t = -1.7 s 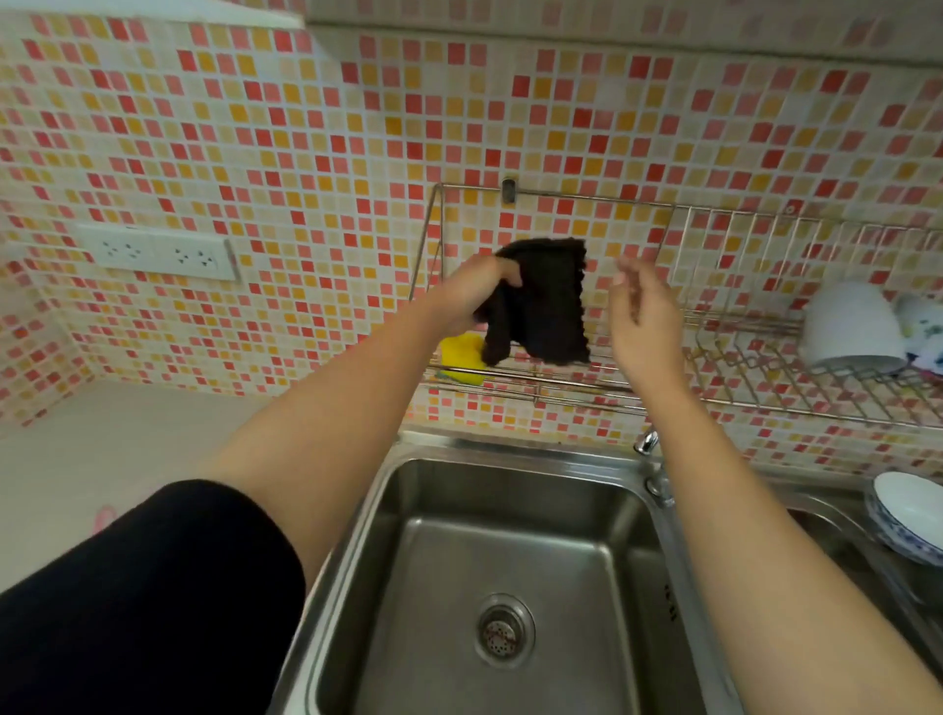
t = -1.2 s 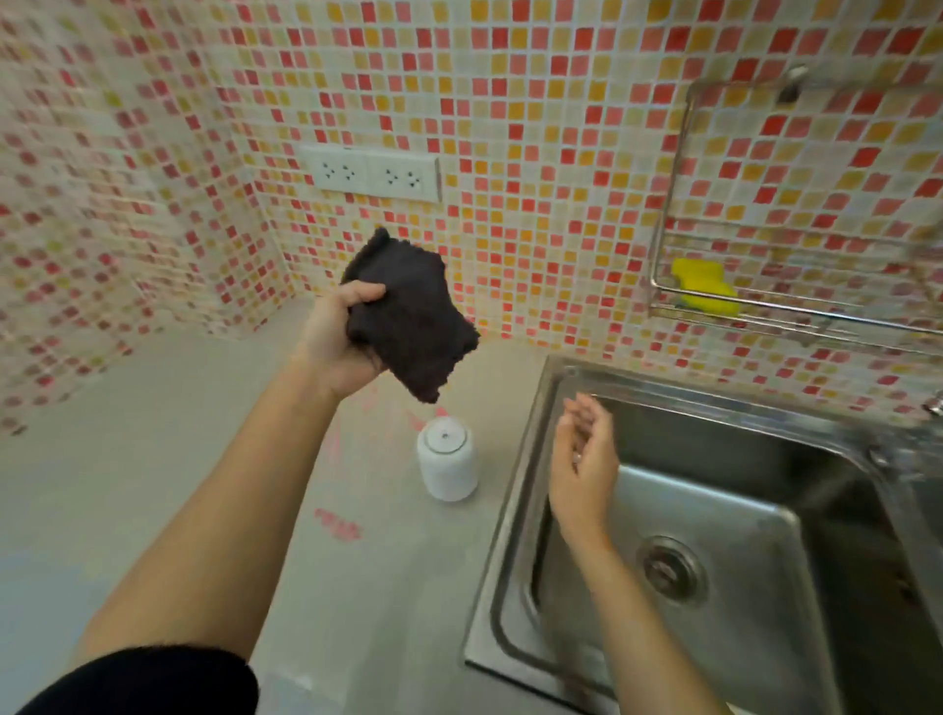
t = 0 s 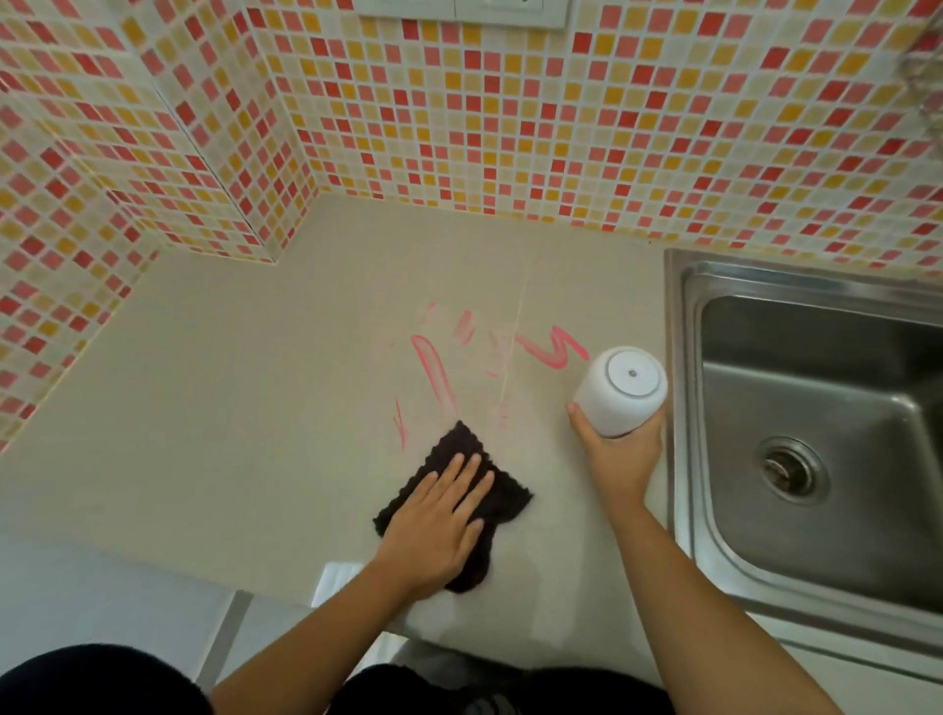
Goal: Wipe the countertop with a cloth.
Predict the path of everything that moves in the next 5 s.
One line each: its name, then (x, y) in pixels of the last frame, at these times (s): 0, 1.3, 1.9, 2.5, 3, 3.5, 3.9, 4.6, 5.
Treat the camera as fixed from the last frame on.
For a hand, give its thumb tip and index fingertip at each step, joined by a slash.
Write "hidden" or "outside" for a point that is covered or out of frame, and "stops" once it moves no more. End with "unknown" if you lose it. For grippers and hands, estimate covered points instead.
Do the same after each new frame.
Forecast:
dark cleaning cloth: (457, 498) (452, 423) (343, 356) (425, 435) (554, 340) (440, 344) (524, 415) (534, 452) (555, 440)
white cylindrical humidifier: (620, 391) (619, 390) (618, 387) (658, 342) (708, 307) (674, 328) (678, 327) (660, 332) (668, 330)
left hand: (466, 509)/(466, 478) (498, 428)/(459, 383) (380, 345)/(338, 323) (460, 444)/(453, 413) (592, 356)/(580, 326) (475, 341)/(460, 315) (557, 426)/(553, 393) (554, 478)/(567, 459) (580, 470)/(589, 448)
right hand: (570, 407)/(644, 376) (569, 408)/(642, 379) (570, 408)/(634, 382) (605, 365)/(672, 343) (645, 338)/(708, 314) (622, 353)/(684, 328) (627, 349)/(689, 329) (614, 359)/(671, 329) (620, 358)/(673, 330)

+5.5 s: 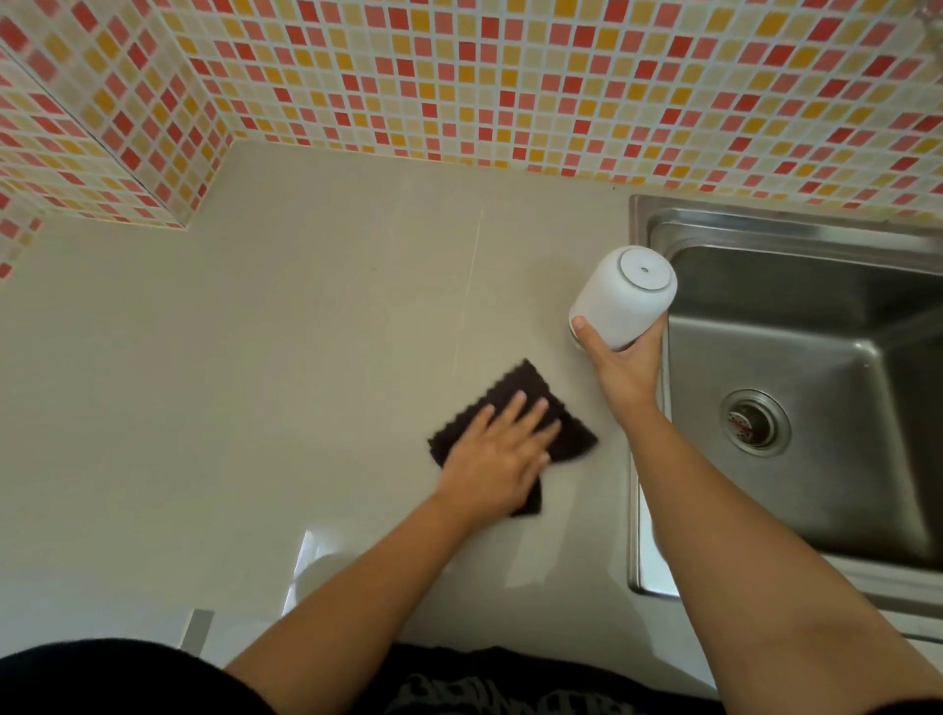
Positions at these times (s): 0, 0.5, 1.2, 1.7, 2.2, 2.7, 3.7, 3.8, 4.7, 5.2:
dark cleaning cloth: (513, 435) (264, 333) (326, 352) (429, 450) (450, 291) (532, 467) (459, 393) (499, 453) (490, 529) (386, 434)
white cylindrical humidifier: (623, 296) (612, 302) (612, 301) (612, 301) (651, 293) (636, 275) (568, 292) stops
left hand: (540, 454)/(547, 428) (308, 310)/(290, 285) (365, 352)/(359, 324) (442, 458)/(457, 433) (487, 291)/(480, 263) (547, 499)/(561, 473) (506, 413)/(511, 376) (533, 476)/(545, 444) (502, 569)/(523, 543) (425, 441)/(428, 406)
right hand: (576, 323)/(638, 288) (565, 329)/(635, 292) (564, 329)/(634, 293) (563, 330)/(633, 290) (594, 324)/(659, 289) (575, 310)/(645, 267) (552, 365)/(597, 304) (573, 371)/(606, 318) (599, 417)/(590, 381) (586, 431)/(577, 402)

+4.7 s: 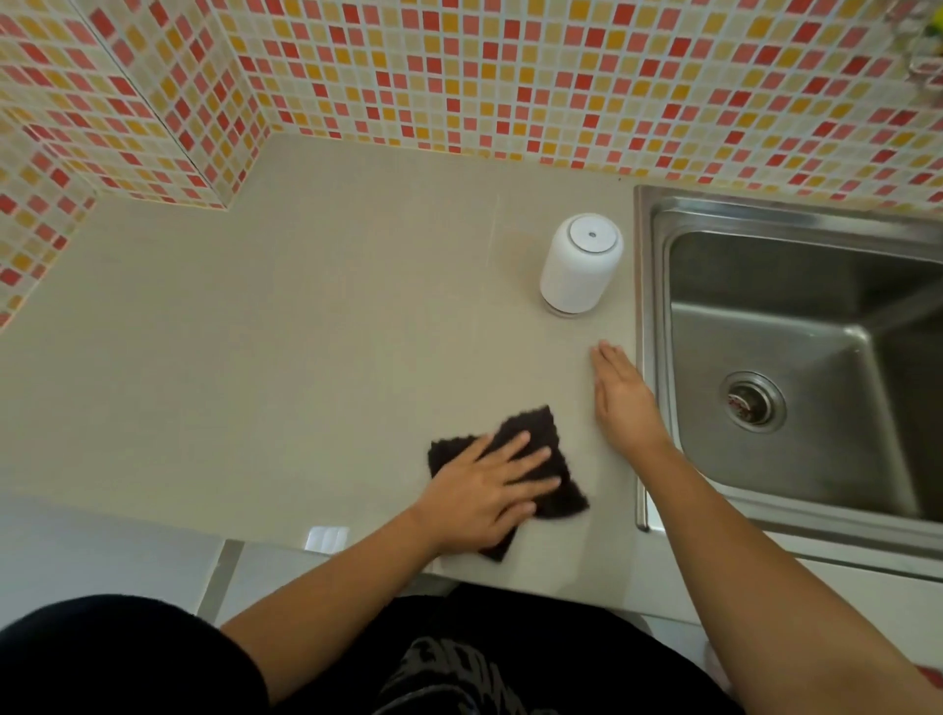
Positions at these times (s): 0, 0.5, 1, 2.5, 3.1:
dark cleaning cloth: (508, 475) (413, 387) (489, 394) outside outside
left hand: (519, 508)/(538, 489) (450, 390)/(450, 365) (466, 376)/(437, 343) outside outside
right hand: (607, 379)/(599, 347) (596, 390)/(587, 366) (503, 381)/(536, 370) outside outside

